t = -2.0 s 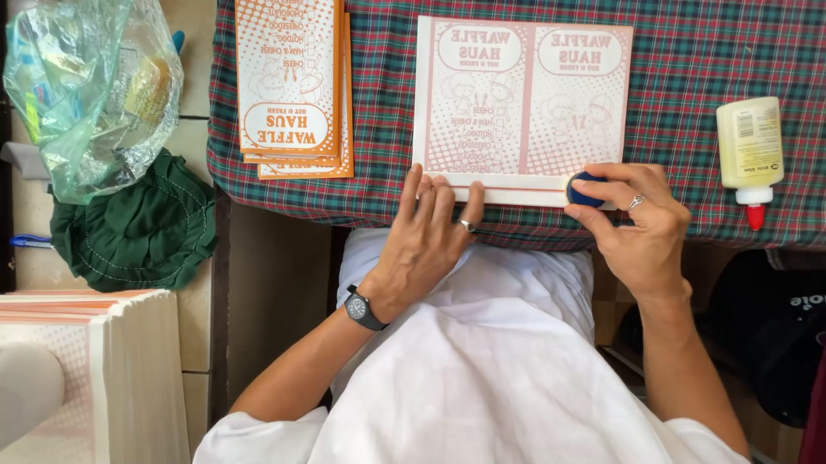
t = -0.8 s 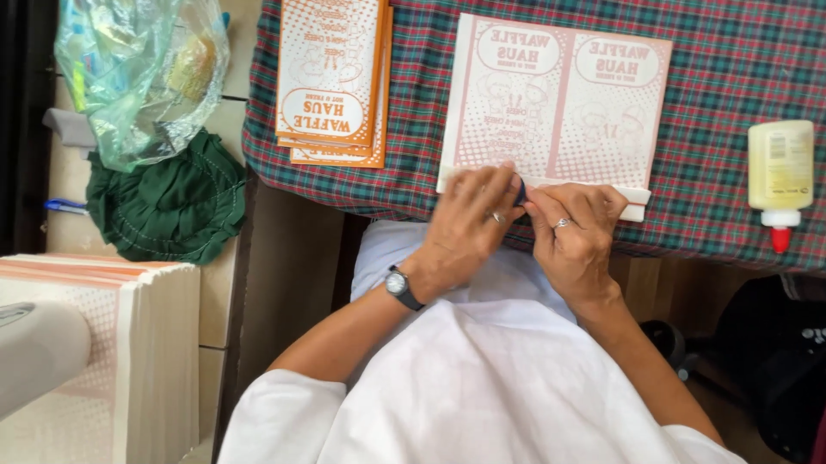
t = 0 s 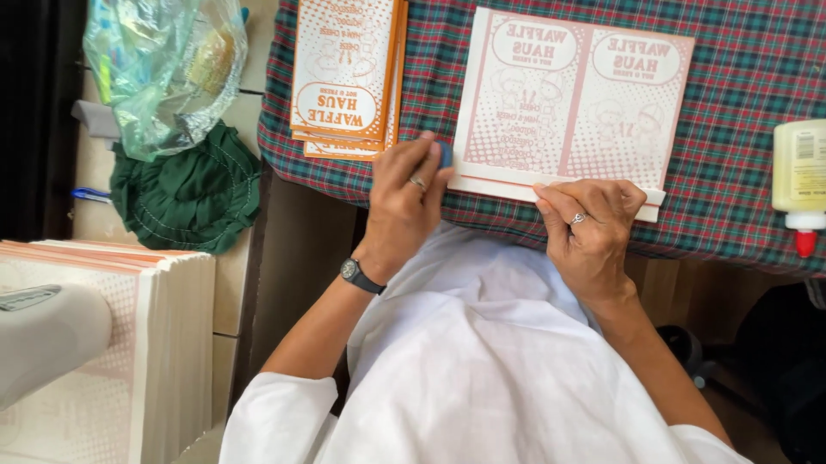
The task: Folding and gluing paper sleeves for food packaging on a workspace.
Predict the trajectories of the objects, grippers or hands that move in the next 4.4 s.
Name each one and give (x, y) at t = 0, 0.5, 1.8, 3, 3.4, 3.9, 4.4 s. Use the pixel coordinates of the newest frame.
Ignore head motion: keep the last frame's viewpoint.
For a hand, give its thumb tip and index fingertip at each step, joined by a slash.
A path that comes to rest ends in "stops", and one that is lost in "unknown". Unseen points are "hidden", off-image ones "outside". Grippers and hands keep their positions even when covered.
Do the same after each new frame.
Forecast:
small jar with blue lid: (440, 156) hidden (409, 149) stops
Waffle Haus paper sleeve sheet: (573, 108) (577, 110) (567, 83) stops
left hand: (452, 165)/(441, 144) (455, 162)/(448, 183) (542, 174)/(534, 186) (595, 182)/(593, 177) (594, 173)/(588, 172) stops
right hand: (537, 198)/(537, 191) (536, 198)/(540, 189) (630, 177)/(627, 173) (639, 186)/(644, 179) (635, 178)/(642, 183) stops

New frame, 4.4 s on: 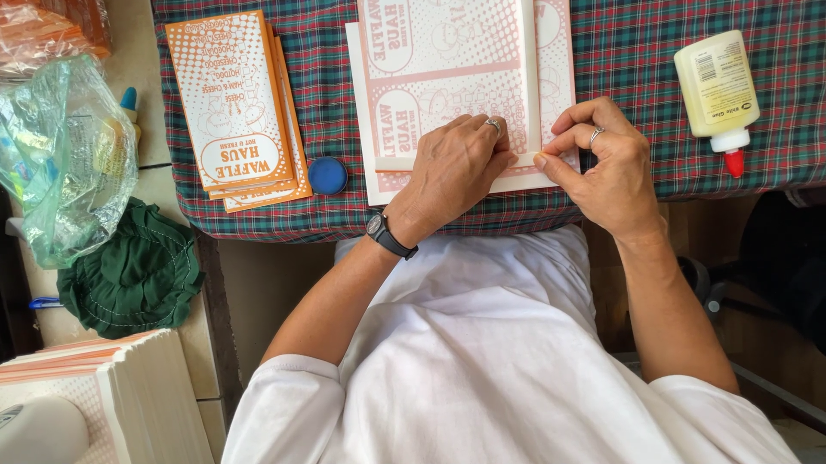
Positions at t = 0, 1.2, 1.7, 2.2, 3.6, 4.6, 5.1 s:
small jar with blue lid: (328, 175) (328, 175) (328, 175) (328, 175) (328, 175) (333, 183) (368, 175)
left hand: (505, 152)/(494, 157) (485, 170)/(477, 155) (405, 164)/(390, 172) (403, 164)/(389, 175) (377, 170)/(392, 172) (348, 195)/(348, 169) (379, 186)/(381, 160)
right hand: (540, 153)/(544, 152) (535, 191)/(526, 185) (484, 208)/(481, 171) (481, 206)/(479, 171) (482, 208)/(474, 171) (485, 205)/(473, 178) (485, 206)/(475, 178)

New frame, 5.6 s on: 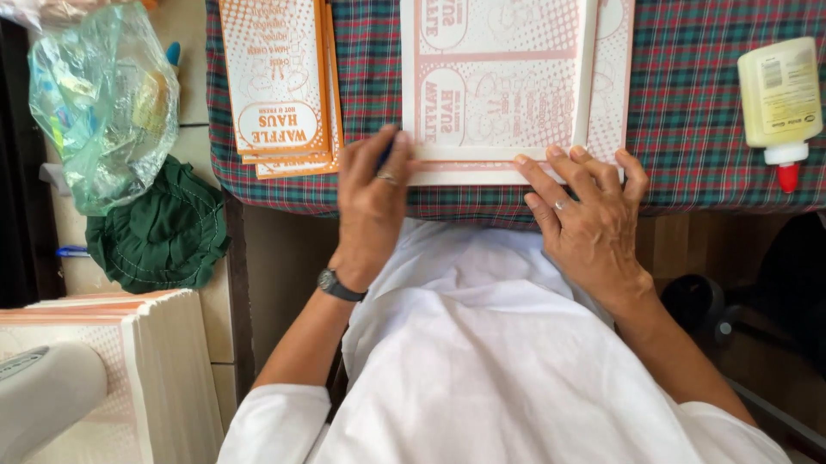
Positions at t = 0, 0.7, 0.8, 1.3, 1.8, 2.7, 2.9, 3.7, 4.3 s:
small jar with blue lid: (385, 152) (406, 152) (511, 160) (429, 142) (360, 141) (598, 163) (632, 155) (558, 155) (675, 31)
Waffle Haus paper sleeve sheet: (502, 58) (506, 59) (503, 57) (503, 59) (503, 56) (500, 58) (502, 58) (485, 77) (473, 103)
left hand: (412, 159)/(407, 136) (435, 156)/(431, 138) (536, 173)/(536, 156) (460, 156)/(453, 128) (394, 145)/(380, 121) (502, 196)/(480, 153) (500, 198)/(481, 157) (541, 205)/(542, 181) (534, 211)/(538, 206)
right hand: (525, 197)/(519, 160) (543, 216)/(574, 140) (542, 216)/(573, 139) (547, 210)/(564, 143) (550, 205)/(564, 142) (577, 180)/(601, 172) (613, 163)/(644, 162) (537, 157)/(557, 137) (657, 46)/(693, 28)

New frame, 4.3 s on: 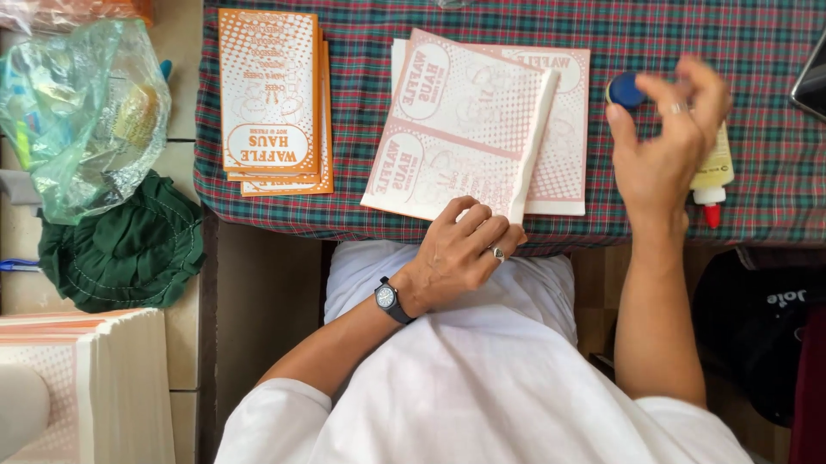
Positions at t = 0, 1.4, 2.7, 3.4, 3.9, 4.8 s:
Waffle Haus paper sleeve sheet: (462, 135) (462, 226) (471, 236) (507, 94) (482, 123) (479, 123)
left hand: (515, 233)/(517, 229) (482, 185)/(473, 169) (485, 202)/(472, 196) (475, 176)/(484, 165) (448, 201)/(449, 198) (435, 196)/(444, 198)
right hand: (611, 101)/(639, 89) (521, 246)/(526, 216) (527, 240)/(547, 209) (575, 163)/(579, 156) (522, 196)/(518, 198) (527, 194)/(512, 195)

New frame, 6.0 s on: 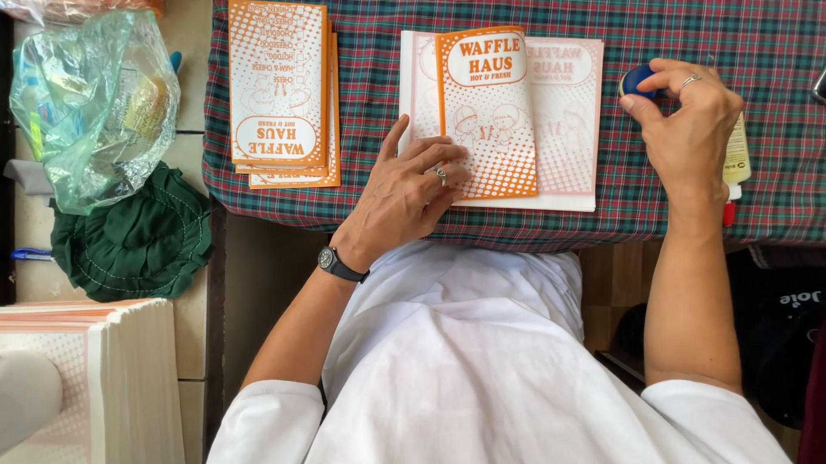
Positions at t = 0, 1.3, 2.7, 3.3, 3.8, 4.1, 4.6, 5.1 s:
small jar with blue lid: (639, 84) (639, 90) (639, 90) (615, 107) (572, 185) (514, 190) (530, 163) (529, 21)
left hand: (461, 183)/(463, 180) (464, 176)/(461, 174) (455, 186)/(454, 183) (462, 189)/(451, 187) (460, 188)/(455, 183) (460, 189)/(454, 184) (459, 189)/(452, 186) (454, 182)/(443, 182)
right hand: (621, 94)/(641, 90) (521, 186)/(534, 180) (618, 128)/(637, 118) (601, 110)/(608, 76) (552, 189)/(562, 171) (492, 195)/(502, 178) (507, 171)/(519, 149) (503, 26)/(527, 11)

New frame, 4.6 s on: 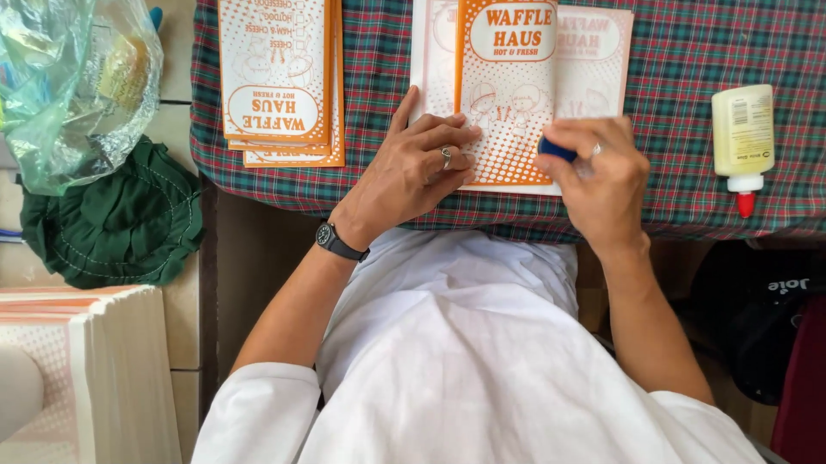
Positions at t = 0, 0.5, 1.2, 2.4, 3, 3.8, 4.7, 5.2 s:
small jar with blue lid: (558, 148) outside (540, 141) (515, 151) (675, 138) (681, 132) stops
Waffle Haus paper sleeve sheet: (506, 90) (501, 97) (506, 94) (507, 95) (481, 175) (279, 40) stops
left hand: (476, 173)/(469, 170) (474, 166)/(462, 166) (473, 169)/(471, 130) (478, 208)/(486, 158) (499, 230)/(508, 220) (458, 162)/(395, 79) (439, 188)/(423, 118) (438, 183)/(420, 121)
right hand: (531, 156)/(545, 132) outside (509, 149)/(529, 123) (493, 159)/(507, 142) (661, 139)/(678, 123) (601, 163)/(629, 142) (594, 191)/(624, 174) (589, 195)/(622, 173)

